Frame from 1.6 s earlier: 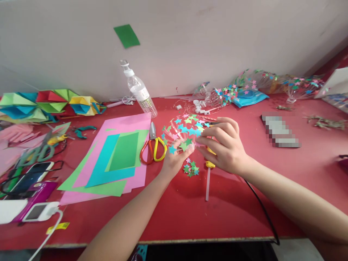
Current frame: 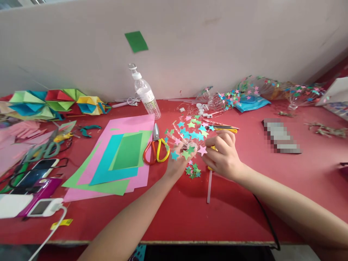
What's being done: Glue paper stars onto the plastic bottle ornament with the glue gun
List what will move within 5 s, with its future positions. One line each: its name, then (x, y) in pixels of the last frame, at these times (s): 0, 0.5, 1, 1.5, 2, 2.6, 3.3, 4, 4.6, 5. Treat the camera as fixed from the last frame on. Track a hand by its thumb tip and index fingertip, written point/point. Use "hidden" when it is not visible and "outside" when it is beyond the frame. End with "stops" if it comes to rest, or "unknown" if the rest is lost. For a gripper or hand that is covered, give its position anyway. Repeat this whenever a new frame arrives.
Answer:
clear plastic bottle ornament with paper stars: (186, 138) (183, 135) (188, 136) (186, 135) (186, 140) (186, 142) (192, 140) (191, 133) (191, 133) (188, 134)
left hand: (196, 150)/(192, 144) (190, 148)/(186, 141) (191, 151)/(187, 144) (192, 146)/(188, 142) (187, 149)/(185, 145) (169, 153)/(169, 140) (184, 162)/(182, 163) (183, 149)/(177, 132) (178, 144)/(177, 138) (175, 144)/(174, 139)
right hand: (203, 149)/(206, 157) (207, 150)/(202, 152) (197, 160)/(194, 146) (207, 137)/(207, 124) (202, 141)/(200, 132) (202, 140)/(200, 133) (204, 138)/(202, 133) (207, 136)/(203, 130) (207, 138)/(207, 127) (208, 139)/(207, 129)

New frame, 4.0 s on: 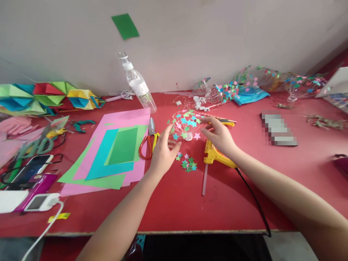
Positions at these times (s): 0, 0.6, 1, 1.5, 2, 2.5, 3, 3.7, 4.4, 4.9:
clear plastic bottle ornament with paper stars: (186, 127) (187, 126) (183, 128) (185, 134) (182, 135) stops
yellow hot glue gun: (212, 154) (212, 154) (212, 154) (212, 154) (212, 154) (212, 154) (212, 154) (212, 155) (215, 173) (216, 169)
small pink paper star: (186, 156) (186, 156) (186, 156) (186, 156) (186, 156) hidden hidden hidden (202, 168) (205, 168)
left hand: (179, 143)/(172, 126) (174, 138)/(173, 132) (170, 138)/(169, 133) (168, 145)/(167, 131) unknown
right hand: (203, 129)/(199, 123) (203, 132)/(203, 120) (205, 133)/(203, 122) (207, 139)/(201, 126) (202, 143)/(197, 127) (218, 138)/(215, 132) (222, 161)/(220, 153) (218, 164)/(218, 155) (211, 175)/(213, 175) (209, 173)/(213, 175)

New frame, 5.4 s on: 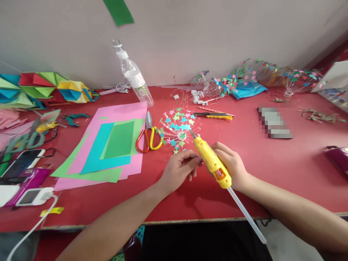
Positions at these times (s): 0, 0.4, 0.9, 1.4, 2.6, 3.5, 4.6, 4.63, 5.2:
yellow hot glue gun: (212, 162) (215, 159) (216, 158) (218, 166) (215, 167) (214, 168) (212, 147) (209, 139) (209, 139)
small pink paper star: (202, 161) (204, 162) (204, 161) (185, 146) (182, 146) (182, 145) (198, 158) (198, 158) (199, 166)
left hand: (203, 158)/(201, 164) (205, 162)/(202, 168) (203, 163)/(203, 165) (184, 148)/(186, 153) (181, 148)/(184, 154) (180, 148)/(183, 154) (196, 160)/(196, 166) (196, 160)/(196, 167) (197, 167)/(194, 173)
right hand: (206, 165)/(208, 165) (204, 166)/(212, 166) (206, 163)/(212, 164) (209, 171)/(214, 175) (206, 170)/(217, 177) (207, 170)/(217, 177) (215, 152)/(214, 147) (213, 154)/(211, 149) (203, 164)/(201, 164)

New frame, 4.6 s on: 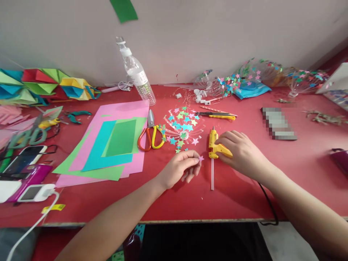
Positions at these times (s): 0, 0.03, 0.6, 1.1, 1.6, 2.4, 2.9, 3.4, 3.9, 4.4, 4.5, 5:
yellow hot glue gun: (215, 147) (212, 138) stops
small pink paper star: (201, 158) (201, 158) (202, 166) (206, 162) (198, 140) (193, 146) hidden hidden hidden hidden hidden hidden
left hand: (199, 160)/(199, 166) (199, 160)/(199, 166) (200, 166)/(197, 173) (201, 164)/(204, 169) (199, 163)/(199, 148) (191, 150)/(192, 145) (191, 151)/(192, 148) (190, 150)/(191, 150) (191, 154)/(194, 152) (191, 154)/(193, 153) (191, 154)/(192, 150) (184, 144)/(179, 143)
right hand: (218, 152)/(217, 147) (216, 154)/(214, 149) (206, 164)/(204, 163) (211, 163)/(209, 165) (206, 142)/(204, 144) (199, 149)/(197, 150) (200, 150)/(196, 151) (201, 151)/(198, 153) (201, 151)/(201, 154) (200, 152)/(199, 153) stops

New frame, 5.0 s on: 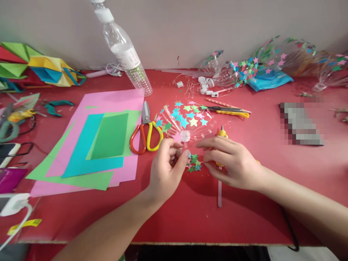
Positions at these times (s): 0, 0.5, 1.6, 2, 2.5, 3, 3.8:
clear plastic bottle ornament with paper stars: (184, 123) (188, 114) (181, 116) (181, 128) (174, 119) (177, 116) (169, 125)
left hand: (187, 151)/(181, 150) (184, 145)/(185, 132) (184, 131)/(179, 132) (179, 143)/(179, 145) (174, 142)/(175, 140) (184, 138)/(186, 133) (184, 147)/(187, 142)
right hand: (208, 163)/(206, 165) (207, 161)/(204, 163) (208, 138)/(207, 142) (193, 155)/(193, 159) (195, 136)/(194, 139) (196, 131)/(195, 133) (192, 147)/(190, 150)

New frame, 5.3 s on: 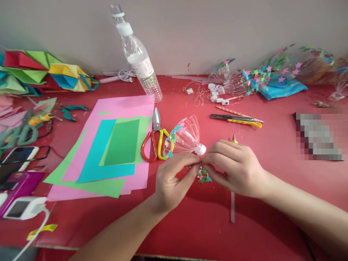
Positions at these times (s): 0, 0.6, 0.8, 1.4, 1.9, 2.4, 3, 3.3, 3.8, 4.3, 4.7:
clear plastic bottle ornament with paper stars: (185, 137) (185, 137) (185, 137) (187, 142) (215, 142) (206, 143) (204, 142) (204, 140) (211, 139) stops
left hand: (196, 166)/(204, 162) (197, 168)/(204, 166) (196, 166)/(203, 167) (192, 156)/(193, 156) (204, 158)/(203, 160) (207, 162)/(203, 161) (204, 161)/(198, 163) (208, 165)/(203, 169) (206, 163)/(202, 167) (206, 162)/(202, 166) (202, 162)/(205, 160)
right hand: (207, 164)/(204, 165) (209, 166)/(205, 169) (210, 161)/(207, 161) (194, 134)/(194, 133) (220, 156)/(224, 157) (224, 163)/(216, 165) (223, 166)/(214, 166) (222, 164)/(215, 163) (221, 162)/(217, 158) (221, 162)/(217, 159) (224, 160)/(219, 157)

